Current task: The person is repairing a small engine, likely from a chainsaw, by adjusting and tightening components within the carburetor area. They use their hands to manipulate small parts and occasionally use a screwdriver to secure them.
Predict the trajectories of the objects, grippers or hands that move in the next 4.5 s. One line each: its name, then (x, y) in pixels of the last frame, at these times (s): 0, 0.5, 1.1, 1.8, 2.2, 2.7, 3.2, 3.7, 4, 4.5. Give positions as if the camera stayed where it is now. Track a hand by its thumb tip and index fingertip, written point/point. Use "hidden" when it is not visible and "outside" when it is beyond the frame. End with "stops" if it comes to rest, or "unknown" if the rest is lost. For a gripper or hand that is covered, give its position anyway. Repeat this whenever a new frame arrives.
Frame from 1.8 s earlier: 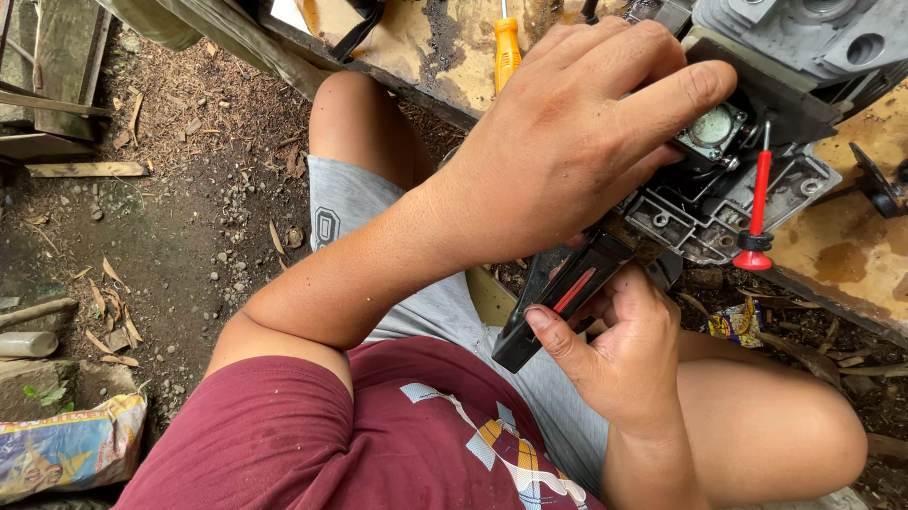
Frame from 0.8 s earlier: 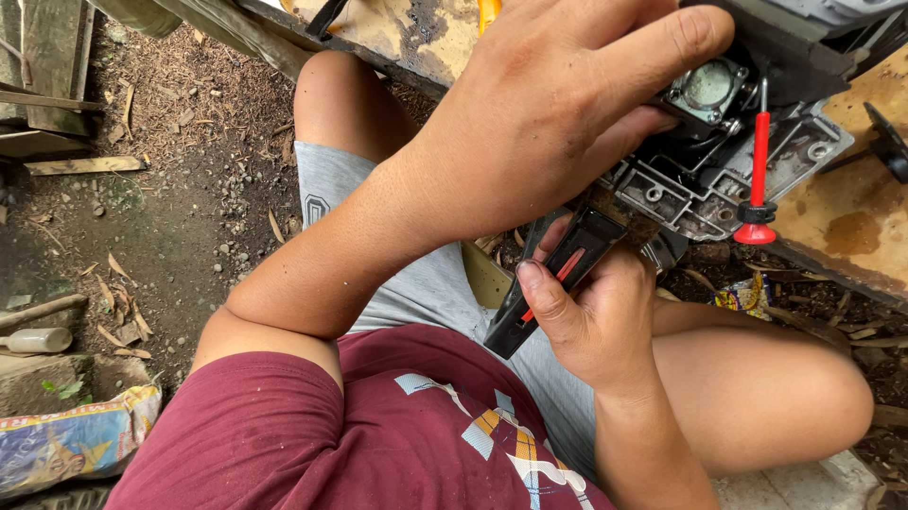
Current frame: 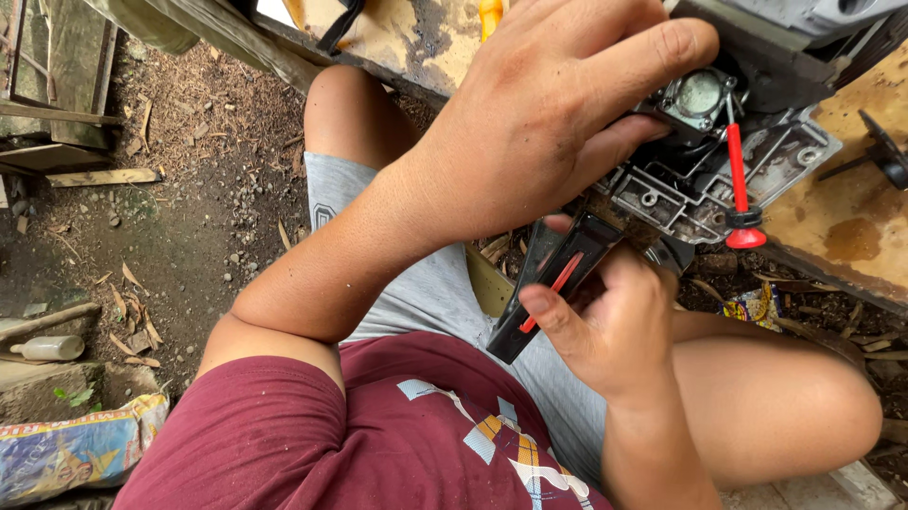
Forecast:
partly disassembled chainsaw: (745, 50) (745, 39) (744, 46) (788, 15) (779, 10) (748, 50) (758, 51) (724, 56) (715, 56) (712, 59)
red choke rod with metal hook: (738, 173) (743, 174) (904, 192) (823, 108) (799, 119) stops
small metal carburetor: (697, 98) (697, 98) (698, 100) (734, 78) (724, 79) (712, 110) (706, 115) (720, 100) (722, 99) (733, 101)
left hand: (627, 138)/(685, 54) (651, 137)/(697, 45) (645, 145)/(697, 43) (680, 117)/(742, 24) (665, 130)/(740, 13) (659, 157)/(724, 47) (653, 158)/(724, 51) (668, 141)/(713, 51) (670, 141)/(740, 42) (677, 138)/(758, 41)
right hand: (529, 296)/(559, 244) (736, 260)/(778, 238) (852, 254)/(907, 262) (780, 191)/(804, 178) (774, 205)/(801, 179) (774, 219)/(802, 208) (704, 275)/(698, 282) (528, 331)/(529, 275) (534, 328)/(552, 278) (528, 330)/(559, 296)

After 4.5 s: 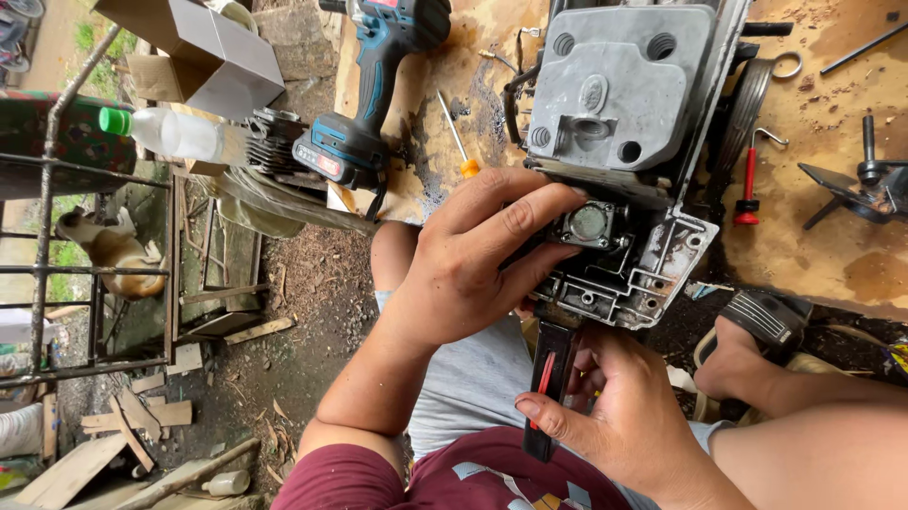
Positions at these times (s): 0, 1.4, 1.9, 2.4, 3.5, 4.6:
partly disassembled chainsaw: (596, 183) (601, 180) (596, 178) (594, 180) (575, 218) (670, 197)
small metal carburetor: (587, 224) (590, 225) (586, 219) (583, 221) (601, 238) (677, 225)
left hand: (571, 250)/(573, 193) (564, 254)/(580, 193) (563, 248)/(580, 192) (561, 248)/(577, 192) (557, 264)/(542, 228) (640, 210)/(629, 194)
right hand: (523, 407)/(564, 372) (527, 403)/(553, 353) (529, 391)/(557, 363) (522, 405)/(564, 370) (670, 281)/(673, 256) (740, 274)/(734, 257)

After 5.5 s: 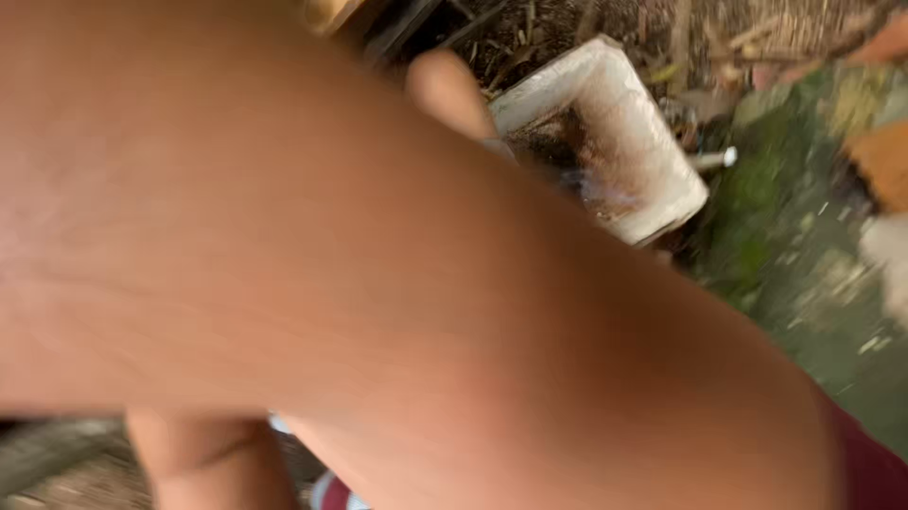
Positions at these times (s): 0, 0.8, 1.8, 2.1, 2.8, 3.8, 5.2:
partly disassembled chainsaw: hidden (655, 1) outside outside outside outside outside
small metal carburetor: hidden (629, 31) (711, 97) (705, 99) (694, 103) (691, 101) (699, 119)
left hand: (145, 136)/(123, 107) (615, 50)/outside (723, 97)/outside (724, 93)/outside (730, 90)/outside (732, 82)/outside (714, 101)/outside
right hand: (448, 254)/(455, 247) (660, 55)/(668, 49) (842, 156)/(854, 128) (837, 175)/(862, 139) (881, 169)/(900, 145) (848, 163)/(862, 139) (796, 121)/(835, 78)

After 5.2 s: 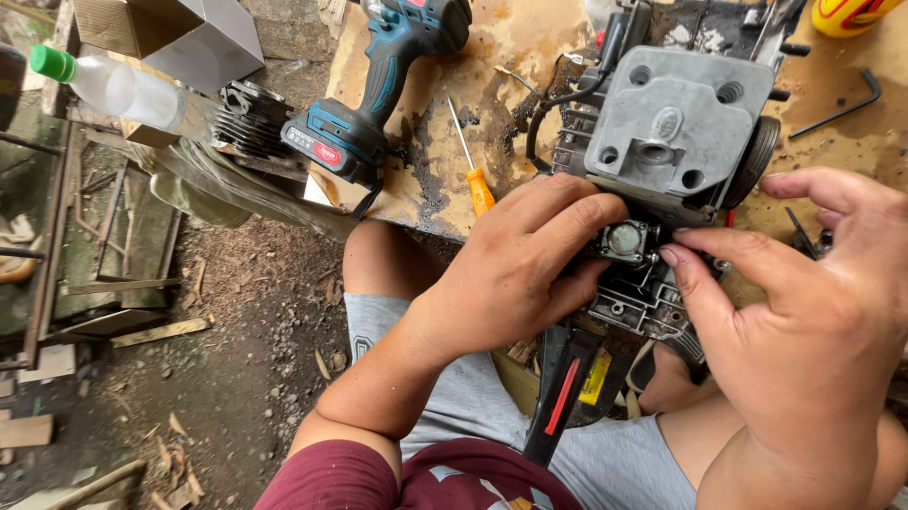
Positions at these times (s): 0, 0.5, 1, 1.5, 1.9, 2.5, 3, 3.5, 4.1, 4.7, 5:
partly disassembled chainsaw: (645, 198) (639, 204) (641, 203) (651, 196) (658, 194) (650, 191) (660, 189) (660, 183) (567, 202) (549, 205) (542, 204)
small metal carburetor: (626, 241) (664, 239) (653, 232) (620, 233) (611, 232) (608, 222) (638, 226) (717, 224) (762, 239) (830, 255) (847, 255)
left hand: (595, 265)/(614, 213) (593, 263)/(610, 207) (587, 257)/(610, 207) (606, 260)/(640, 205) (610, 262)/(664, 213) (612, 252)/(633, 225) (582, 250)/(602, 194) (534, 214)/(541, 183) (551, 267)/(534, 233) (540, 264)/(518, 232) (538, 260)/(514, 232)
right hand: (683, 261)/(699, 236) (689, 255)/(688, 237) (695, 254)/(694, 247) (687, 255)/(684, 232) (716, 261)/(712, 236) (748, 246)/(750, 215) (703, 267)/(712, 238) (762, 281)/(793, 214) (771, 286)/(823, 238) (853, 302)/(897, 261) (866, 302)/outside

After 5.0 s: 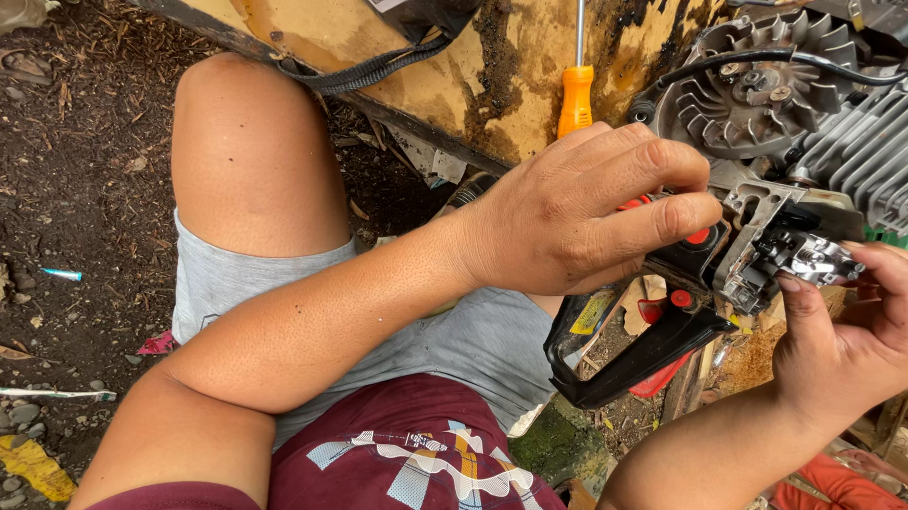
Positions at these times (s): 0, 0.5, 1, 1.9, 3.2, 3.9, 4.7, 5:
partly disassembled chainsaw: (780, 195) (779, 194) (802, 210) outside outside outside outside outside
small metal carburetor: (813, 261) (825, 266) (817, 281) (826, 260) (861, 254) (863, 237) (869, 242) (874, 238)
left hand: (649, 234)/(701, 214) (631, 235)/(694, 203) (621, 237)/(690, 206) (763, 316)/outside (856, 292)/outside (848, 270)/outside (858, 284)/outside (860, 275)/outside
right hand: (781, 285)/(839, 272) (786, 284)/(852, 273) (790, 297)/(849, 281) (800, 271)/(876, 270) (833, 286)/outside (808, 276)/(869, 216) (803, 271)/(836, 230) (806, 264)/(832, 230)

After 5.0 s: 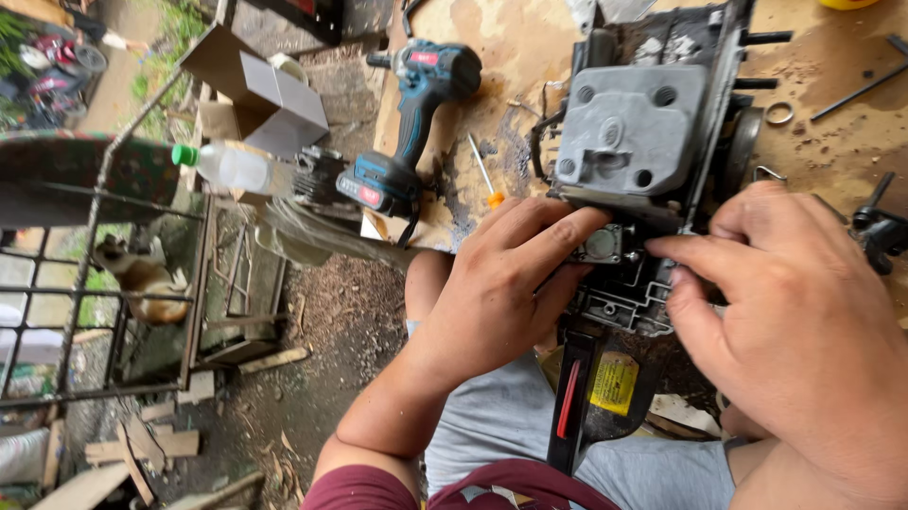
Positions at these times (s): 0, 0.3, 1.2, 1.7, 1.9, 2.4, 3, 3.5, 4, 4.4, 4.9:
partly disassembled chainsaw: (613, 208) (601, 206) (607, 204) (600, 208) (597, 214) (597, 215) (597, 208) (598, 209) (582, 212) (588, 216) (586, 220)
small metal carburetor: (602, 245) (594, 249) (592, 241) (594, 247) (592, 252) (588, 255) (584, 244) (588, 242) (573, 245) (577, 251) (576, 252)
left hand: (579, 271)/(606, 212) (571, 271)/(589, 222) (565, 267)/(595, 205) (561, 273)/(592, 220) (566, 275)/(587, 225) (564, 281)/(577, 234) (555, 272)/(578, 217) (562, 272)/(573, 216) (548, 272)/(555, 218) (557, 273)/(562, 224) (553, 274)/(562, 225)
right hand: (675, 284)/(666, 249) (690, 283)/(671, 246) (794, 241)/(782, 219) (798, 222)/(793, 206) (779, 240)/(773, 213) (727, 301)/(726, 257) (716, 310)/(732, 273) (687, 287)/(703, 257) (676, 276)/(691, 253) (682, 287)/(701, 263) (665, 297)/(699, 264)

